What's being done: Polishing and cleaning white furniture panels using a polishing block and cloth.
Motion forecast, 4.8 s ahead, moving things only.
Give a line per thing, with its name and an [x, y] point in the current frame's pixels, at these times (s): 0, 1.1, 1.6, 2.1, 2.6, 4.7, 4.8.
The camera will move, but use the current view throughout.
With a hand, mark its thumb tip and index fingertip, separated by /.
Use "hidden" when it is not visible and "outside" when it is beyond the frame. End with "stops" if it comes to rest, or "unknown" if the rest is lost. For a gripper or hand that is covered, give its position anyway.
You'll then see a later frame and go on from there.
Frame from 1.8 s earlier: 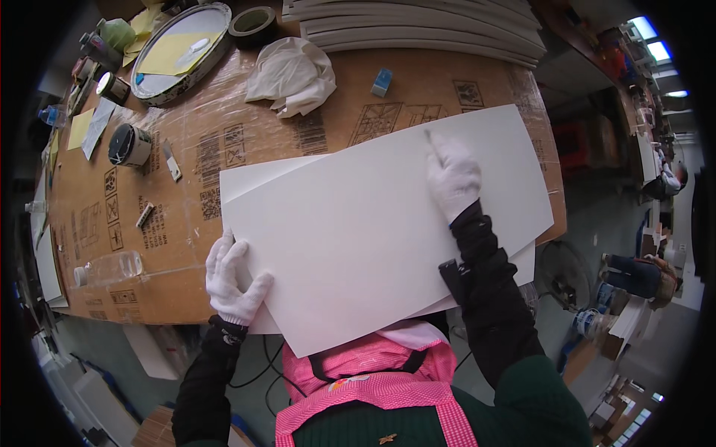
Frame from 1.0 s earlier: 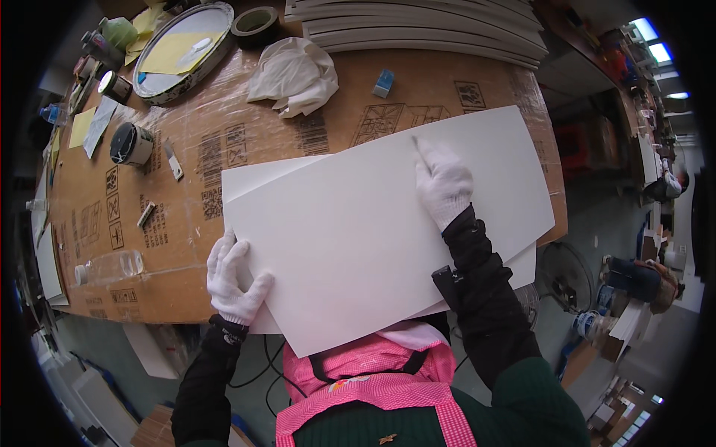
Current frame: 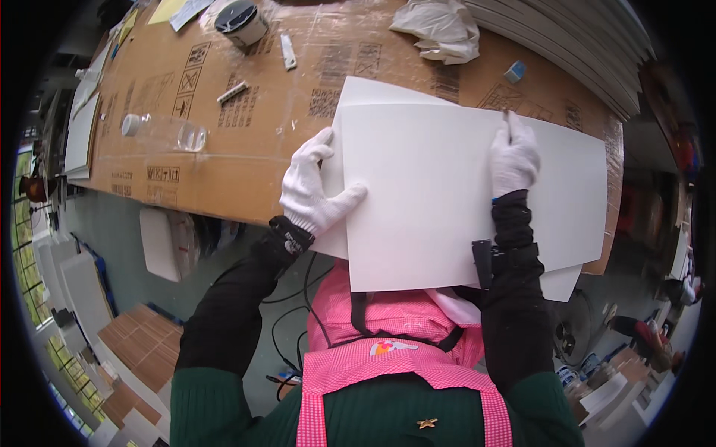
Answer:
white furniture panel: [470, 199] [464, 210] [469, 208] [475, 206] [479, 198] [464, 219] [464, 219]
black-handled scraper knife: [507, 123] [375, 307] [379, 295] [527, 232] [488, 238] hidden [599, 205]
left hand: [358, 183]/[327, 154] [351, 169]/[349, 133] [358, 173]/[347, 128] [353, 171]/[343, 128] [339, 163]/[335, 121] [375, 137]/[363, 89] unknown
right hand: [490, 129]/[492, 109] [398, 301]/[371, 300] [399, 300]/[383, 289] [526, 242]/[528, 235] [497, 250]/[502, 239] [561, 215]/[566, 201] [595, 213]/[597, 209]

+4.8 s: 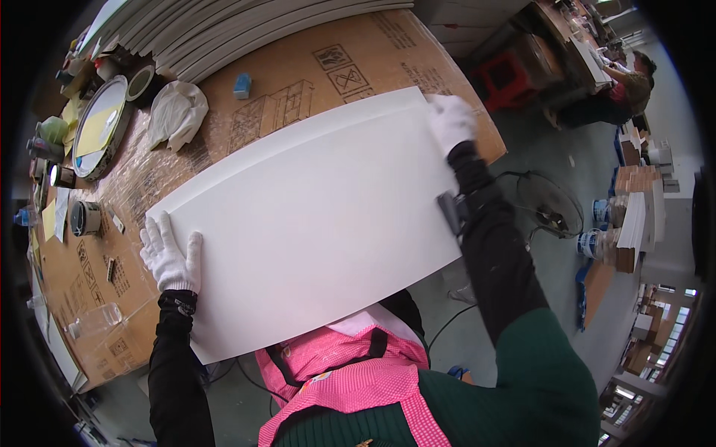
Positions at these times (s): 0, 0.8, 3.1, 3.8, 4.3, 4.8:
black-handled scraper knife: [431, 101] [424, 118] [513, 140] [426, 104] [435, 100] [443, 98]
right hand: [433, 111]/[434, 105] [434, 123]/[422, 116] [510, 133]/[501, 144] [427, 105]/[431, 110] [252, 203]/[252, 196] [451, 102]/[456, 103]

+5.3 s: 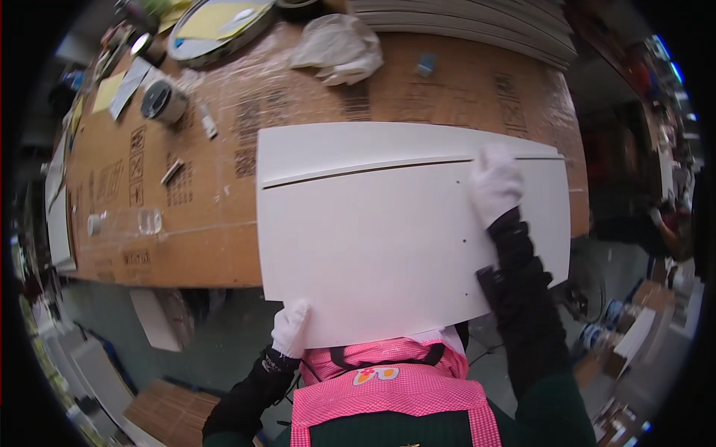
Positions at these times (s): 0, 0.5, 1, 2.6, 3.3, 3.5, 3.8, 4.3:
white furniture panel: [420, 246] [425, 243] [421, 236] [417, 211] stops
black-handled scraper knife: [565, 160] [565, 157] [565, 153] hidden [562, 281] [561, 281] [553, 281] [572, 271]
left hand: [299, 304]/[307, 310] [312, 302]/[315, 301] [280, 304]/[282, 299] [261, 277]/[267, 269] stops
right hand: [487, 157]/[492, 162] [251, 230]/[251, 224] [561, 155]/[565, 155] [524, 296]/[524, 290] [560, 288]/[565, 279] [551, 290]/[556, 280] [548, 291]/[552, 281] [570, 276]/[573, 269]

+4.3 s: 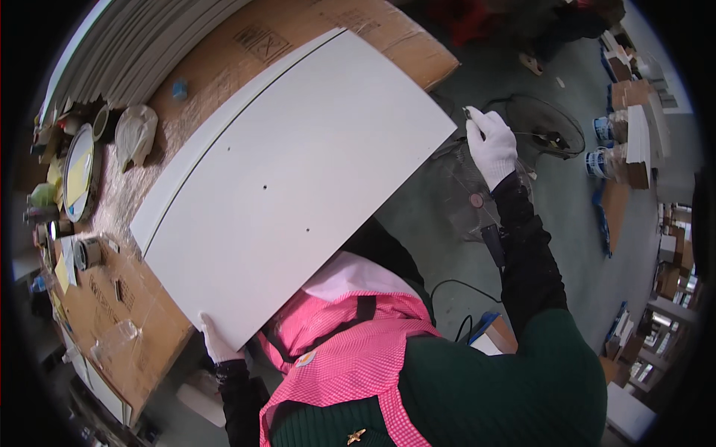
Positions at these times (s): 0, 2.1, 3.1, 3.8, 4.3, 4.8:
white furniture panel: [291, 179] [290, 173] [280, 182] [274, 187] [249, 206] [233, 196]
black-handled scraper knife: [469, 114] [246, 232] [204, 233] [178, 252] [221, 308] [217, 308]
left hand: [200, 315]/[211, 305] [218, 305]/[232, 291] [219, 304]/[240, 288] [230, 297]/[257, 288] [214, 309]/[270, 290] [197, 310]/[250, 287]
right hand: [471, 120]/[469, 111] [258, 214]/[263, 198] [232, 180]/[210, 185] [189, 250]/[183, 246] [228, 289]/[211, 297] [210, 289]/[204, 293]

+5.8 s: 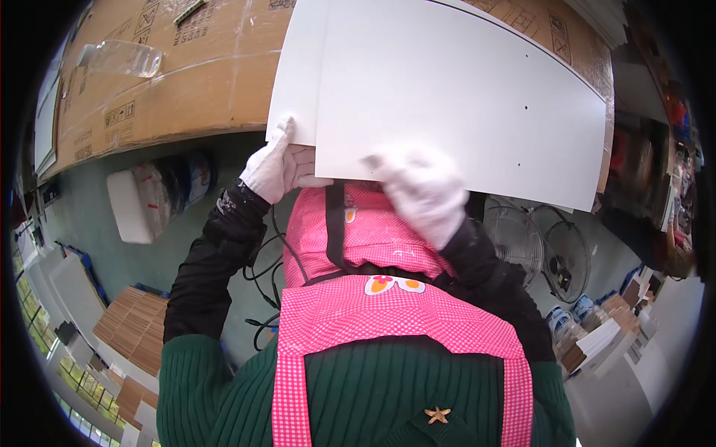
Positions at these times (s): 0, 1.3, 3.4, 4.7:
white furniture panel: [464, 89] [467, 99] [461, 97] [468, 104]
black-handled scraper knife: [373, 164] [555, 183] hidden [421, 54]
left hand: [286, 117]/[319, 132] [278, 119]/[307, 140] [304, 133]/[324, 159] [309, 151]/[314, 168]
right hand: [400, 170]/[392, 155] [553, 188]/[561, 177] [596, 142]/[601, 134] [433, 69]/[421, 56]

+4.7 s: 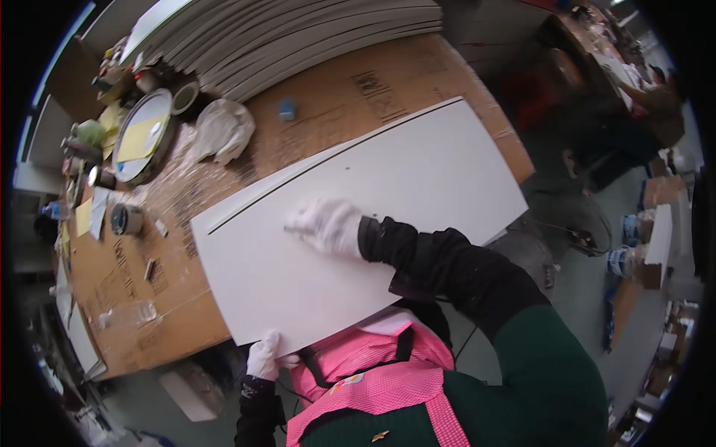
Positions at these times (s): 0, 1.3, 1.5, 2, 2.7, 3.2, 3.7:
white furniture panel: [364, 218] [326, 270] [332, 275] [346, 267] [340, 266] [336, 260] [334, 241]
black-handled scraper knife: [291, 228] hidden hidden [347, 111] stops
blue polishing block: [286, 108] [286, 108] [290, 108] [457, 116] [450, 112] [464, 142] [488, 289]
left hand: [271, 332]/[286, 336] [243, 349]/[251, 352] [239, 344]/[248, 353] [221, 340]/[233, 340] [217, 341]/[228, 340] [214, 339]/[224, 339] [208, 329]/[220, 330]
right hand: [307, 230]/[295, 225] [300, 95]/[321, 89] [285, 97]/[297, 97] [453, 116]/[455, 108] [442, 118]/[450, 106] [458, 149]/[467, 138] [490, 285]/[486, 278]

